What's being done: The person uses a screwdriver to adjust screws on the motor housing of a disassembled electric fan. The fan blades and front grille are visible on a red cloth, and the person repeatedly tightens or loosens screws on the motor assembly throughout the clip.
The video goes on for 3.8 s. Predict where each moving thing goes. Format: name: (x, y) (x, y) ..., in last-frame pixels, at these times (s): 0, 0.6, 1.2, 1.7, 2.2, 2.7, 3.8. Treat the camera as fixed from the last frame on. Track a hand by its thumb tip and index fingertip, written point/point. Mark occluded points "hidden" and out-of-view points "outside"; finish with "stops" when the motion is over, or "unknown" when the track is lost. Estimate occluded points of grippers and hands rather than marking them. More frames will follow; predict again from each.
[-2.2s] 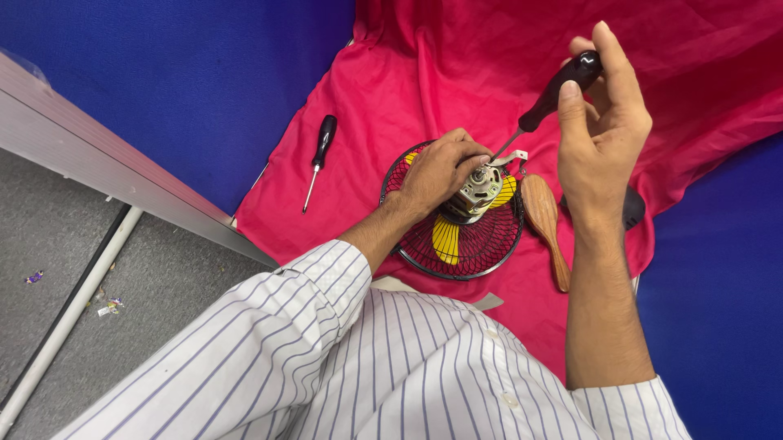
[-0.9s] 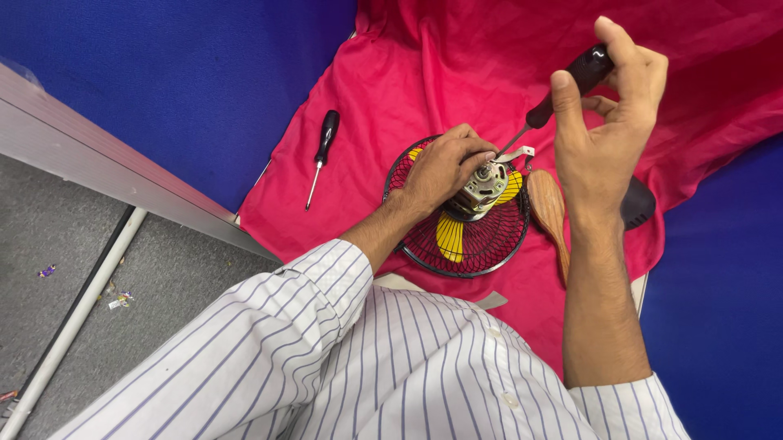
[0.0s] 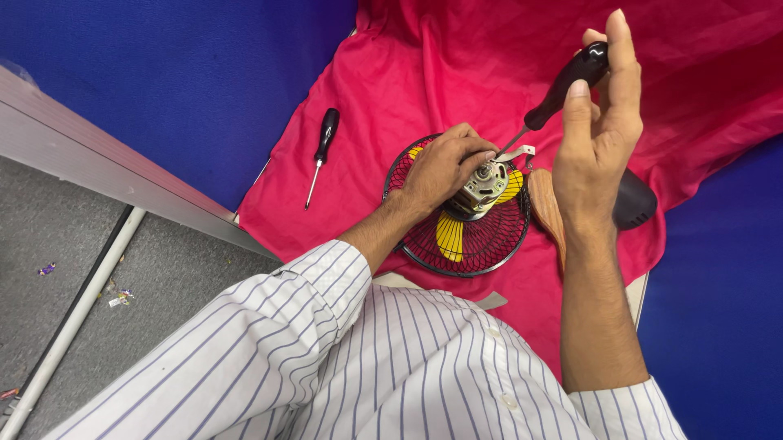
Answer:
right hand: (567, 81)/(613, 27) (549, 78)/(590, 40) (557, 80)/(594, 31) (563, 83)/(608, 30) (557, 82)/(600, 29) (539, 81)/(590, 32) (554, 79)/(599, 28)

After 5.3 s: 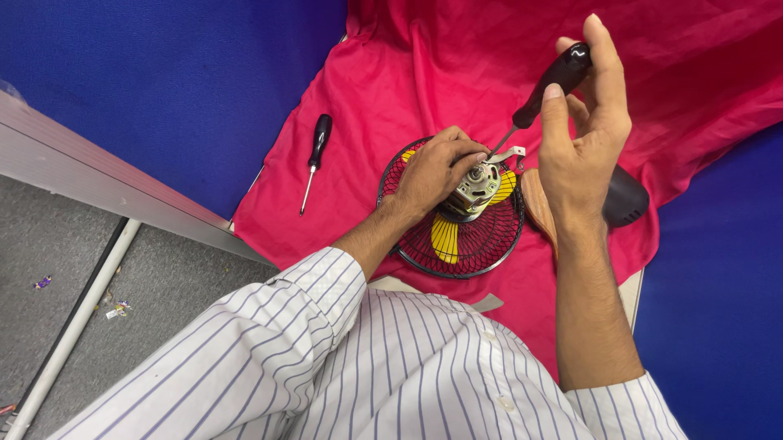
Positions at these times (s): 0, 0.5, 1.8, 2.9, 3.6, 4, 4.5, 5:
right hand: (545, 90)/(592, 34) (535, 84)/(577, 37) (519, 97)/(596, 36) (504, 134)/(501, 109) (496, 137)/(494, 124) (497, 133)/(510, 138) (501, 138)/(500, 123) (494, 133)/(524, 101)

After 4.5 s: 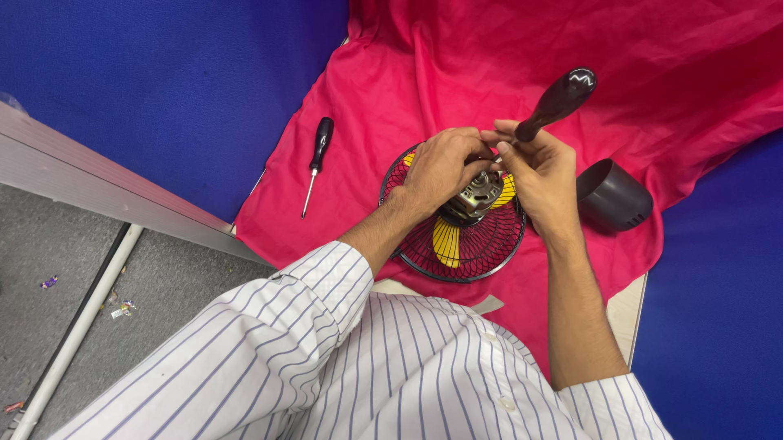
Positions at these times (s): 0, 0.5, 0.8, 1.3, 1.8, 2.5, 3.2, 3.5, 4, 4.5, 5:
right hand: (499, 142)/(499, 128) (493, 138)/(523, 106) (521, 125)/(547, 67) (522, 111)/(613, 37) (547, 96)/(573, 47) (550, 84)/(582, 38) (554, 88)/(592, 50) (555, 86)/(592, 52) (552, 82)/(584, 55) (554, 84)/(584, 51) (558, 93)/(591, 54)

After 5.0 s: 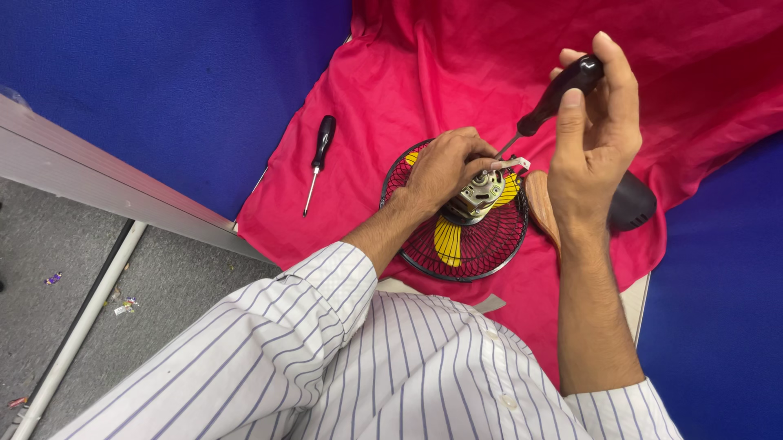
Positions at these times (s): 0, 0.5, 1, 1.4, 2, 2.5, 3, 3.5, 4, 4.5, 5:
right hand: (565, 89)/(598, 49) (553, 88)/(588, 51) (561, 85)/(587, 49) (553, 84)/(587, 40) (551, 98)/(586, 49) (546, 89)/(591, 41) (533, 89)/(574, 51) (540, 88)/(574, 56) (548, 81)/(584, 48) (545, 94)/(581, 48) (526, 98)/(576, 46)

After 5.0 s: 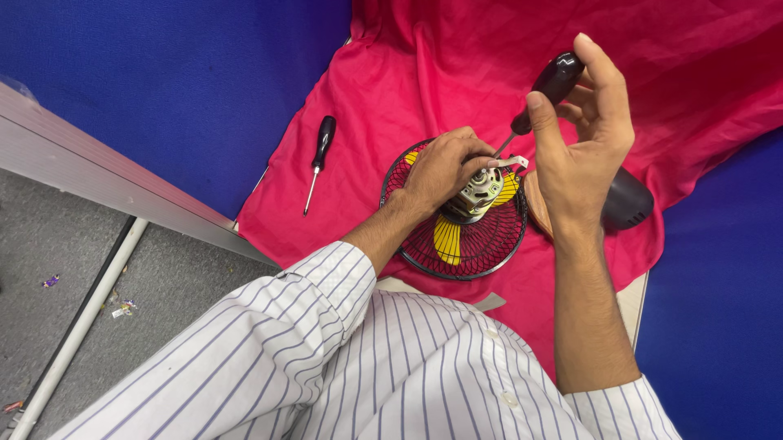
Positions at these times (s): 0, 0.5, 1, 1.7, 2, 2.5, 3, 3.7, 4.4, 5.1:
large black-handled screwdriver: (527, 116) (533, 120) (535, 124) (546, 170) (537, 184) (525, 190) (523, 193) (516, 191) (514, 213) (519, 184)
metal motor end cap with bracket: (482, 185) (482, 185) (482, 185) (482, 187) (482, 185) (482, 174) (485, 168) (478, 168) (479, 168) (482, 159)
left hand: (494, 163)/(491, 155) (493, 164)/(491, 157) (494, 166)/(491, 159) (491, 165)/(494, 157) (490, 160)/(496, 152) (479, 162)/(489, 150) (468, 178)/(482, 162) (471, 185)/(479, 164) (471, 186)/(480, 167) (477, 187)/(480, 162)
right hand: (528, 96)/(579, 45) (525, 97)/(581, 43) (536, 103)/(595, 57) (514, 163)/(529, 142) (504, 181)/(518, 164) (489, 181)/(498, 160) (490, 180)/(503, 162) (484, 181)/(497, 159) (486, 167)/(492, 163) (488, 161)/(493, 159)

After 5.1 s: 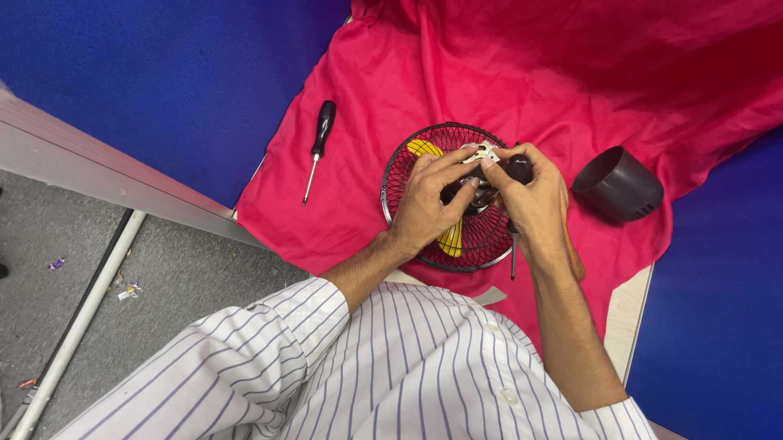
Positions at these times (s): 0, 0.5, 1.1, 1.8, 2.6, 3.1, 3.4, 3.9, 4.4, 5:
large black-handled screwdriver: (517, 183) (522, 183) (524, 184) (524, 184) (525, 184) (518, 183) (514, 211) (516, 213) (518, 212) (523, 212)
left hand: (474, 186)/(478, 159) (475, 190)/(479, 157) (476, 192)/(479, 158) (472, 192)/(475, 169) (478, 192)/(479, 164) (463, 182)/(461, 148) stops

